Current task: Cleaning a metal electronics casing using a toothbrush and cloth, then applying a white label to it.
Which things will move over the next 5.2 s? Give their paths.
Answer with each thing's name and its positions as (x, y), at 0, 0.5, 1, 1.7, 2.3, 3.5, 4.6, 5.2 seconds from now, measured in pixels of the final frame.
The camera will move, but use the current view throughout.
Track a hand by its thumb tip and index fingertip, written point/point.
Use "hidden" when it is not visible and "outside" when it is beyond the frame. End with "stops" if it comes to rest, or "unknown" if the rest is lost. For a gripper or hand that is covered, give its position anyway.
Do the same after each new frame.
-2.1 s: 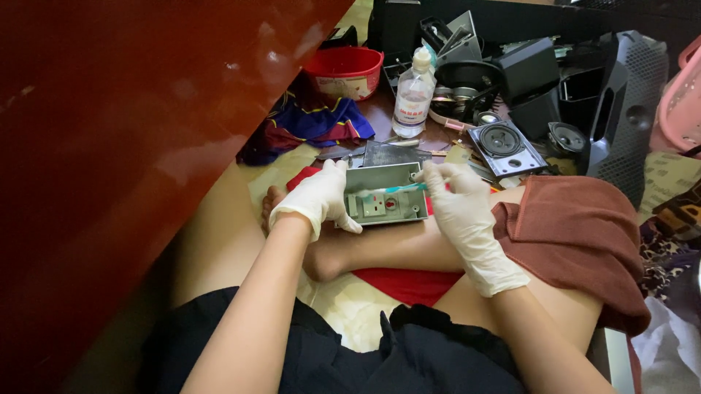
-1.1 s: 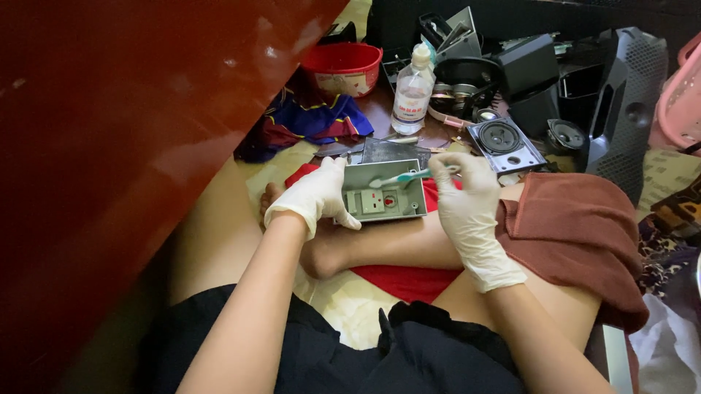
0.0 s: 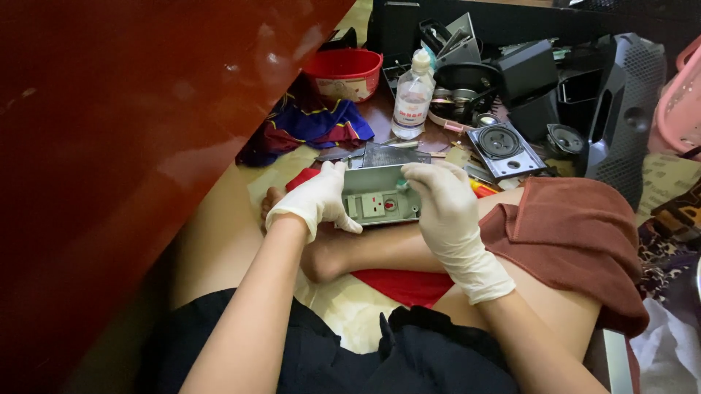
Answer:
teal and white toothbrush: (410, 181) (413, 175) (410, 178) (410, 175) (424, 190) (425, 184) (429, 181) (424, 190)
right hand: (407, 176)/(402, 175) (422, 166)/(418, 164) (411, 168)/(403, 171) (410, 167)/(406, 169) (421, 172)/(431, 168) (413, 183)/(418, 184) (420, 171)/(428, 176) (413, 182)/(423, 188)

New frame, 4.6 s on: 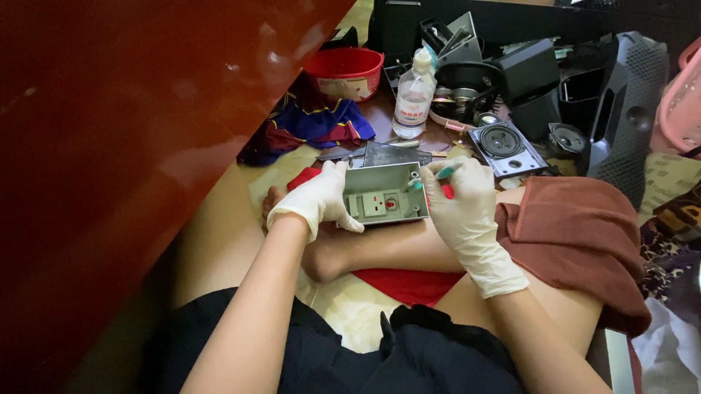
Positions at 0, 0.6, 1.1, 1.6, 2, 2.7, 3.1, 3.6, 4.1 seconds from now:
teal and white toothbrush: (429, 180) (424, 189) (419, 191) (417, 194) (419, 188) (403, 191) (401, 192) (409, 187) (400, 202)
right hand: (420, 169)/(428, 175) (413, 181)/(423, 186) (404, 187)/(415, 192) (404, 193)/(412, 192) (405, 187)/(413, 188) (401, 186)/(405, 190) (403, 192)/(408, 188) (411, 186)/(412, 182) (405, 195)/(406, 193)

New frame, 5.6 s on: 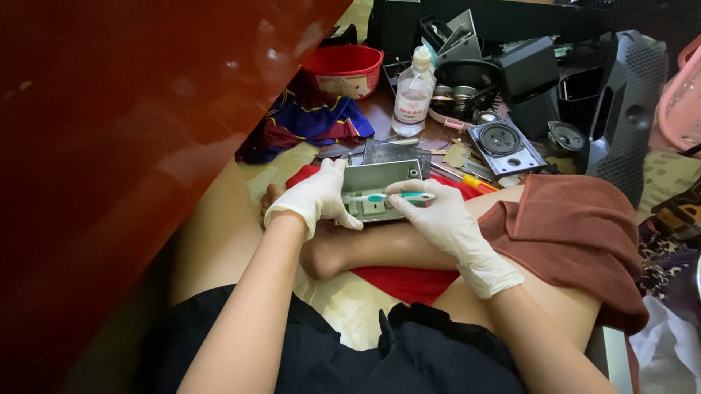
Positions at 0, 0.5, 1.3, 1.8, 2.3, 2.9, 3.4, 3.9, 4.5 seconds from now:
teal and white toothbrush: (390, 197) (389, 195) (408, 186) (407, 190) (406, 192) (418, 182) (390, 192) (411, 181) (386, 195)
right hand: (391, 204)/(390, 191) (390, 201)/(388, 186) (406, 186)/(407, 177) (412, 191)/(412, 183) (412, 190)/(411, 182) (418, 182)/(418, 175) (391, 197)/(391, 182) (415, 184)/(417, 173) (382, 189)/(386, 187)

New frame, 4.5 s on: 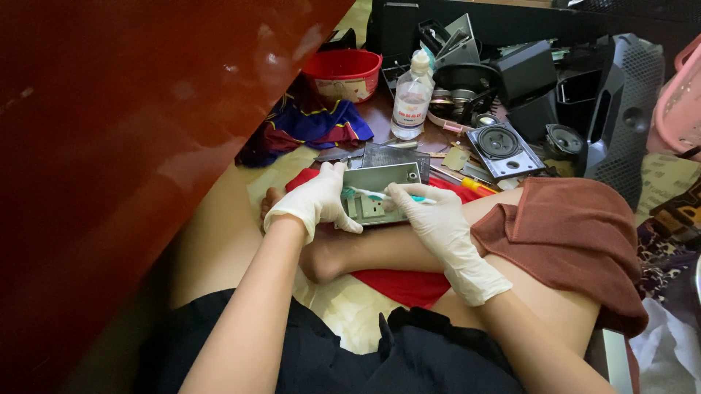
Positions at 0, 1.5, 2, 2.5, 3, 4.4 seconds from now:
right hand: (380, 191)/(385, 189) (381, 193)/(381, 193) (385, 191)/(377, 187) (391, 188)/(386, 188) (392, 190)/(382, 197) (406, 177)/(388, 195)

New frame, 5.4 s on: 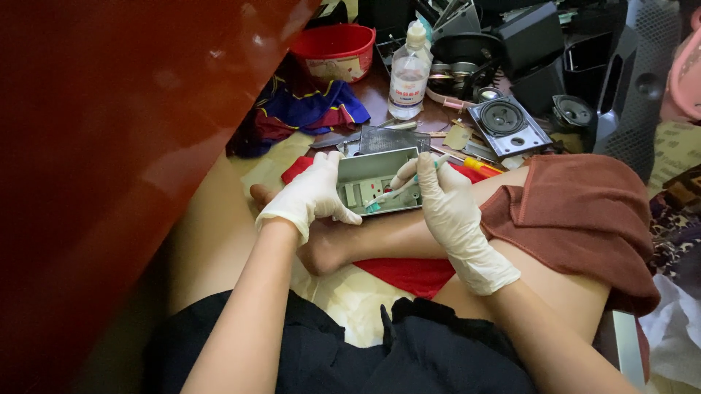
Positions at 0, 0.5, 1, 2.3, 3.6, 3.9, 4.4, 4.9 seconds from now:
teal and white toothbrush: (403, 187) (405, 189) (423, 198) (429, 181) (418, 170) (420, 169) (415, 167) (420, 176)
left hand: (358, 229)/(343, 166) (356, 229)/(341, 165) (377, 234)/(356, 146) (395, 218)/(377, 145) stops
right hand: (426, 151)/(402, 176) (418, 157)/(403, 170) (423, 172)/(409, 177) (415, 158)/(414, 136) (407, 157)/(413, 165) (404, 160)/(412, 163) (412, 156)/(420, 158) (420, 157)/(426, 169)

